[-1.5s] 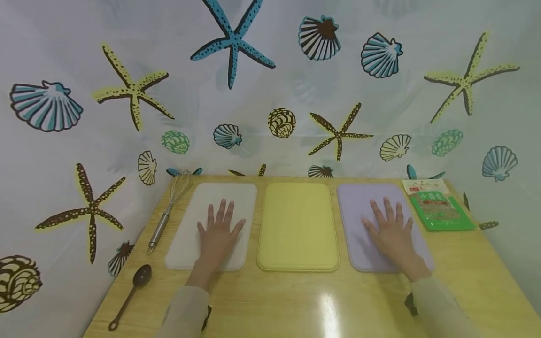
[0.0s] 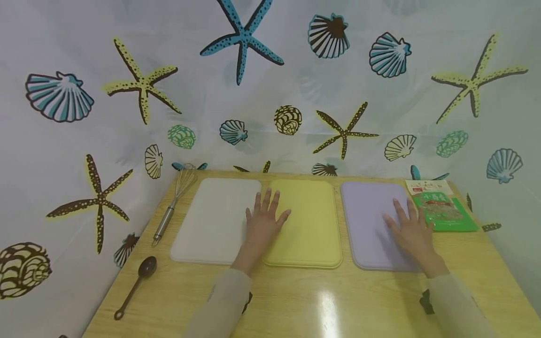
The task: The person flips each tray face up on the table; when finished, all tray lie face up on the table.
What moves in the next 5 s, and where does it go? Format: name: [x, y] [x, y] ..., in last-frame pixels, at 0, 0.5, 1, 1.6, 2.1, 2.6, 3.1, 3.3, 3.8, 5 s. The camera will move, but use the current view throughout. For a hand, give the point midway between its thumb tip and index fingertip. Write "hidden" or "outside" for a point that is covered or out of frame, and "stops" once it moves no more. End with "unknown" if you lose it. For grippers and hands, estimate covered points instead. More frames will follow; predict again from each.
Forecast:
left hand: [269, 198] [287, 201] [306, 205] [331, 212] [343, 223] [352, 237] [350, 246] [347, 247] stops
right hand: [365, 204] [370, 205] [375, 207] [374, 209] [373, 210] [377, 212] [381, 217] [379, 219] [377, 222] [389, 217]

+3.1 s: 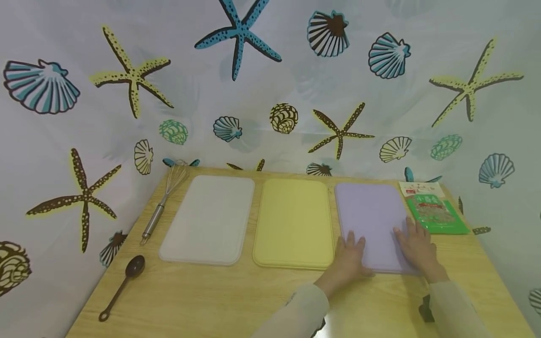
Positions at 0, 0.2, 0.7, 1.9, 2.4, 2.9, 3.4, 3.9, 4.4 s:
purple tray: [378, 226] [378, 226] [378, 226] [379, 225] [382, 223] [382, 221] [382, 215] [380, 210] [379, 205]
right hand: [375, 218] [373, 220] [371, 223] [382, 218] [388, 213] unknown

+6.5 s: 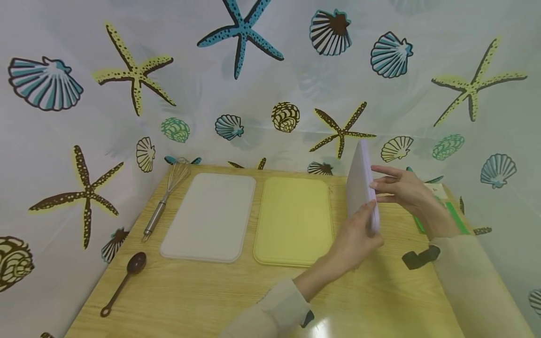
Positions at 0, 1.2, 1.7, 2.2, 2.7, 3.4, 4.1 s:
purple tray: [361, 193] [356, 198] [358, 209] [355, 212] [357, 215] [368, 217] [381, 224]
left hand: [351, 213] [341, 211] [331, 209] [321, 207] [316, 217] [317, 225] [324, 234]
right hand: [347, 175] [349, 195] [348, 219] [347, 225] [353, 225] [371, 221] [388, 223]

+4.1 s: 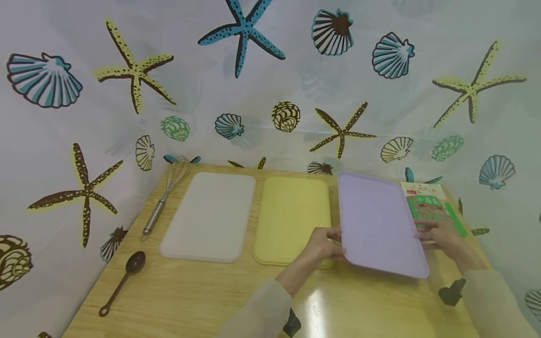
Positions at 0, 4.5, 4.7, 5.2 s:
right hand: [387, 223] [389, 221] [387, 215] [368, 209]

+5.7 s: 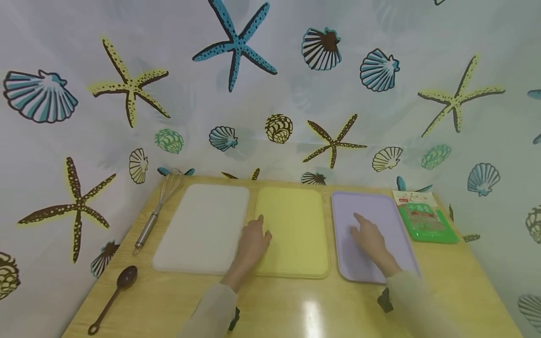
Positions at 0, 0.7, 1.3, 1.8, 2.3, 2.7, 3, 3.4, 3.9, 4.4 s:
yellow tray: [288, 231] [288, 231] [288, 231] [290, 232] [290, 232] [289, 230] [290, 229] [292, 227] [295, 226] [295, 223]
left hand: [253, 218] [248, 224] [250, 229] [248, 228] [249, 228] [249, 228] [248, 227] [251, 233] [255, 241] [257, 248]
right hand: [332, 215] [299, 217] [297, 220] [304, 220] [306, 217] [304, 214] [305, 212] [305, 206] [306, 204] [305, 200]

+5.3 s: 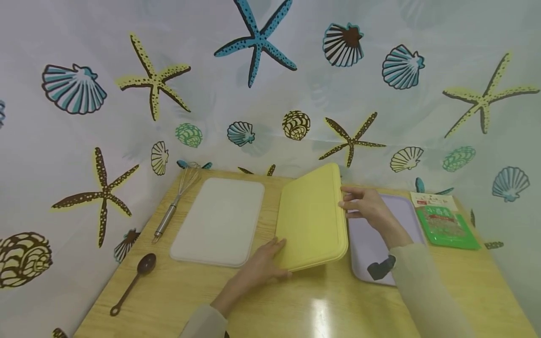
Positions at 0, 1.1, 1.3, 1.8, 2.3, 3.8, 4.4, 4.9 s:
yellow tray: [311, 218] [312, 213] [312, 212] [312, 209] [311, 208] [299, 211] [295, 211] [291, 213]
left hand: [272, 247] [278, 248] [281, 248] [287, 244] [289, 230] [280, 221] [269, 221] [261, 217]
right hand: [319, 193] [313, 182] [312, 181] [306, 177] [300, 174] [283, 173] [299, 212] [297, 218]

